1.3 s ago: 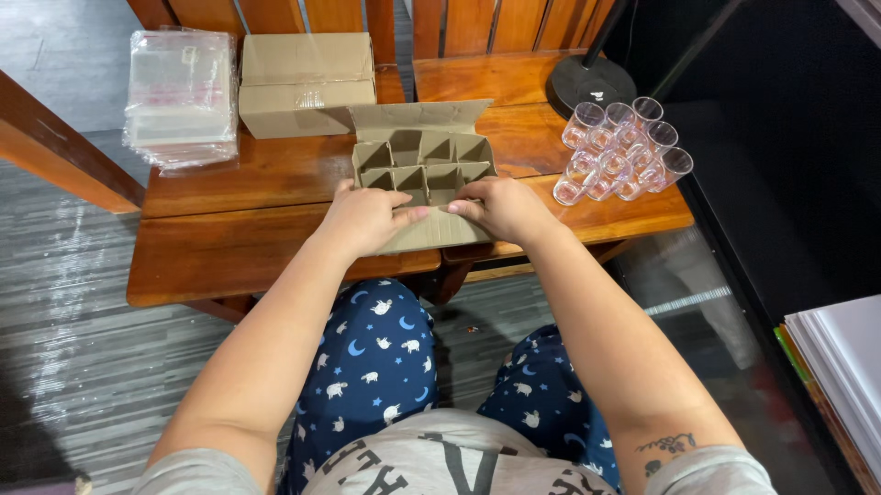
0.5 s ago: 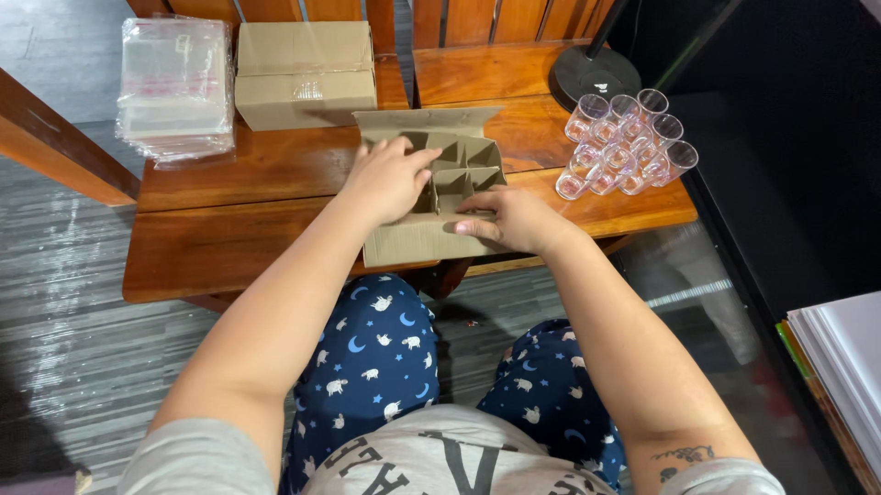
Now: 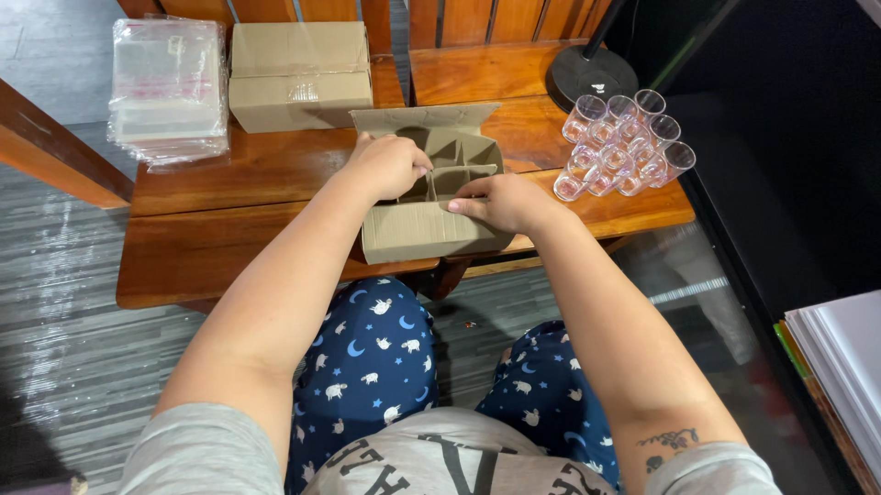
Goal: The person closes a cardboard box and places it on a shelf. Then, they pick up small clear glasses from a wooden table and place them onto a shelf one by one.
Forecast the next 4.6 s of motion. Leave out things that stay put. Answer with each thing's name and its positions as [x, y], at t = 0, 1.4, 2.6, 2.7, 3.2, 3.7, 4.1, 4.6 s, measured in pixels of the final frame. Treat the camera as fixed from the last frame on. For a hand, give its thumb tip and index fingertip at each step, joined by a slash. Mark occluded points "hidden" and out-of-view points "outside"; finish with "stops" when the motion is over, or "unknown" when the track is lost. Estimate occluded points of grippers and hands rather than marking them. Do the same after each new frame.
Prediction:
cardboard box with dividers: [432, 187] [427, 183] [430, 191] [431, 196] [433, 197] [431, 210] [431, 213] [444, 227]
left hand: [423, 167]/[431, 171] [420, 204]/[392, 209] [339, 113]/[339, 122] [344, 129]/[339, 130] [341, 152]/[337, 139] [375, 187]/[362, 157] [399, 203]/[359, 183] [408, 217]/[393, 211]
right hand: [450, 205]/[454, 200] [429, 207]/[437, 202] [492, 101]/[488, 95] [488, 106]/[482, 110] [510, 171]/[506, 154] [500, 204]/[496, 182] [490, 211]/[494, 191] [505, 222]/[515, 204]

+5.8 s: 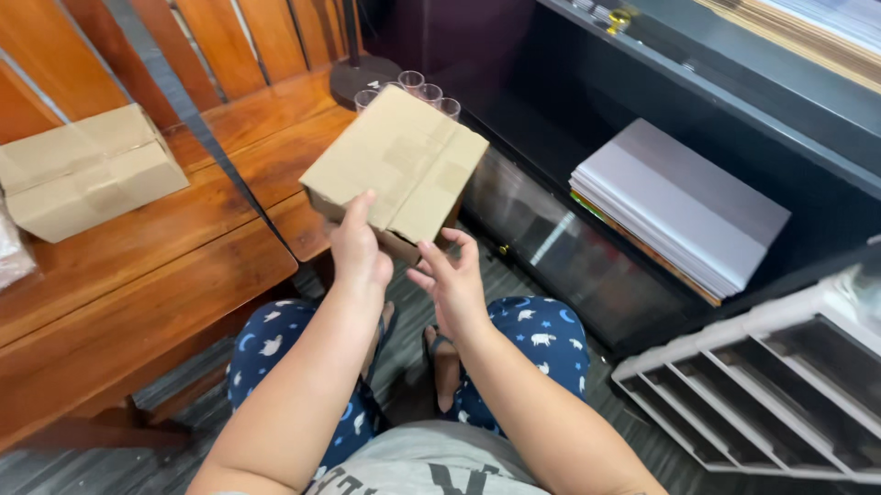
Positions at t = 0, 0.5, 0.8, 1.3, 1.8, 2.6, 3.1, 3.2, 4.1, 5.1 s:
cardboard box with dividers: [395, 168] [497, 140] [525, 106] [528, 78] [489, 66] [469, 63] stops
left hand: [378, 176]/[339, 196] [474, 167]/[426, 175] [494, 140]/[464, 146] [516, 114]/[519, 106] [472, 104]/[481, 102] [434, 95]/[452, 93] [434, 93]/[463, 88] [434, 93]/[462, 87] [446, 85]/[452, 70] [372, 186]/[353, 160]
right hand: [424, 239]/[444, 233] [503, 207]/[524, 205] [528, 170]/[545, 172] [529, 134]/[543, 142] [493, 103]/[508, 111] [476, 99]/[485, 109] [478, 117]/[489, 104] [478, 121]/[488, 105] [476, 122]/[479, 117] [379, 196]/[394, 175]

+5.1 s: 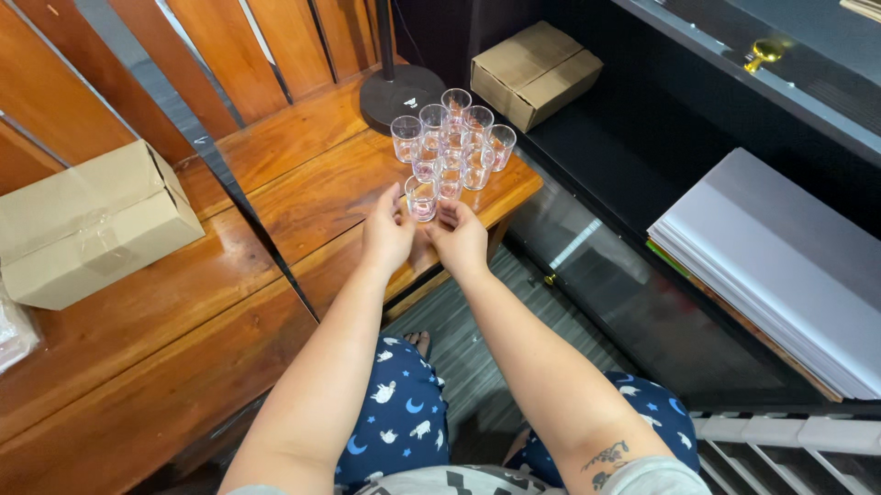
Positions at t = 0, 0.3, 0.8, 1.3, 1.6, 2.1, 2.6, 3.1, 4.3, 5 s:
small clear glass: [421, 199] [420, 199] [457, 183] outside outside outside outside outside stops
left hand: [417, 216]/[395, 184] [426, 214]/[410, 190] [459, 198]/[434, 174] [709, 29]/outside outside outside outside outside [446, 198]/[438, 183] [453, 197]/[439, 179]
right hand: [425, 229]/[442, 202] [422, 223]/[436, 199] [459, 206]/[479, 181] [734, 14]/outside outside outside outside outside [465, 201]/[480, 179] [451, 199]/[470, 178]

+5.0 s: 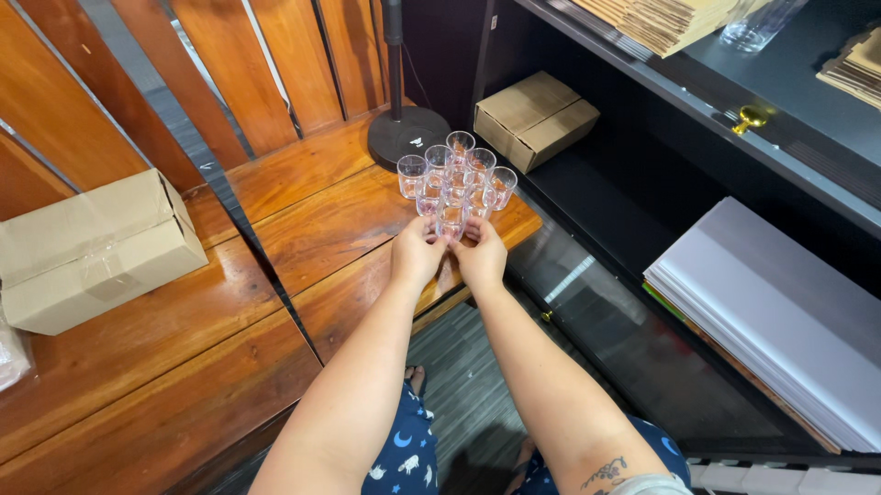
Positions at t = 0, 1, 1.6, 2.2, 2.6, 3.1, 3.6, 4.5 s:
small clear glass: [450, 219] [548, 185] [746, 49] [782, 19] [759, 28] [758, 23] [743, 16] [735, 27]
left hand: [448, 238]/[434, 219] [545, 210]/[526, 185] [706, 88]/[702, 56] [754, 67]/[750, 18] [736, 69]/[730, 26] [740, 75]/[734, 16] [726, 75]/[720, 20] [525, 213]/[526, 200]
right hand: [445, 240]/[465, 220] [541, 216]/[565, 185] [720, 90]/[766, 59] [748, 57]/[798, 29] [740, 57]/[782, 28] [733, 53]/[779, 28] [728, 54]/[764, 36] [603, 182]/[611, 170]

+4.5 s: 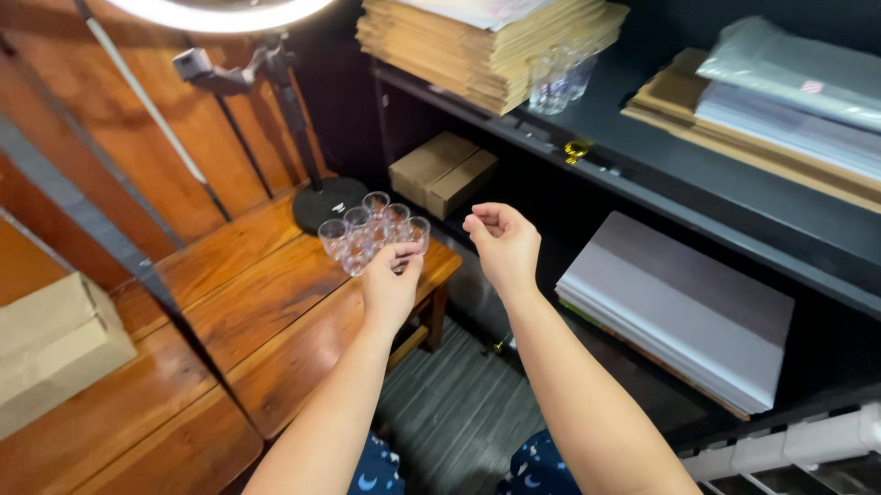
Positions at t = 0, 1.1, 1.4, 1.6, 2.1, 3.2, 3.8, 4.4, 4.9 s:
small clear glass: hidden [402, 252] [401, 254] [400, 257] [409, 253] [604, 99] [598, 93] [604, 83] [608, 77]
left hand: [418, 256]/[418, 245] [396, 278]/[385, 253] [398, 278]/[386, 254] [398, 279]/[388, 257] [403, 277]/[393, 252] [592, 137]/[582, 94] [581, 129]/[575, 93] [583, 144]/[590, 100] [589, 132]/[593, 98]
right hand: [469, 220]/[474, 210] [398, 269]/[420, 246] [396, 270]/[414, 249] [396, 274]/[411, 251] [404, 272]/[422, 248] [593, 129]/[622, 105] [588, 123]/[615, 100] [592, 125]/[591, 105] [590, 124]/[596, 102]

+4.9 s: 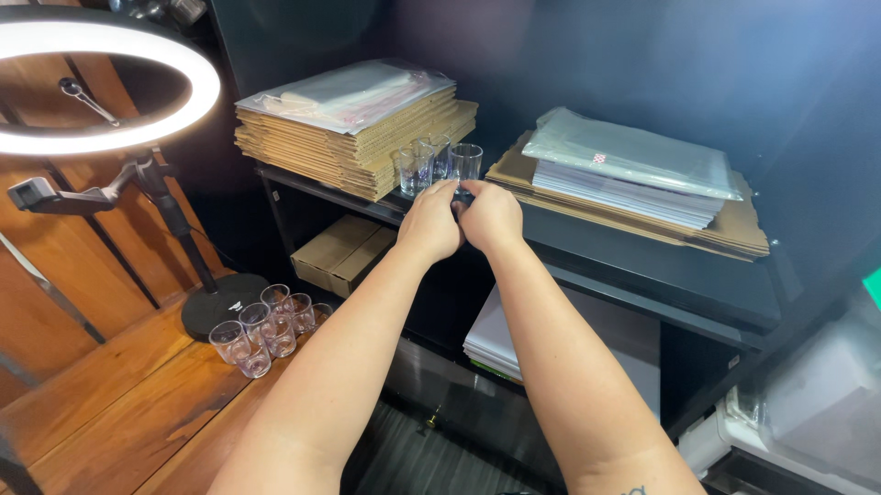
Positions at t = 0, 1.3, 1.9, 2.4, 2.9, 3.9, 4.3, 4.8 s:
small clear glass: [251, 356] [251, 356] [251, 356] [258, 355] [263, 359] [304, 346] [389, 265] [455, 181]
left hand: [455, 213]/[455, 184] [363, 310]/[361, 282] [240, 379]/[234, 368] [262, 375]/[240, 353] [266, 375]/[249, 362] [305, 369]/[283, 354] [385, 289]/[366, 262] [451, 212]/[439, 183]
right hand: [459, 204]/[461, 185] [406, 234]/[401, 223] [292, 357]/[290, 354] [267, 380]/[283, 353] [263, 379]/[281, 354] [298, 375]/[312, 330] [383, 294]/[404, 253] [447, 205]/[473, 177]

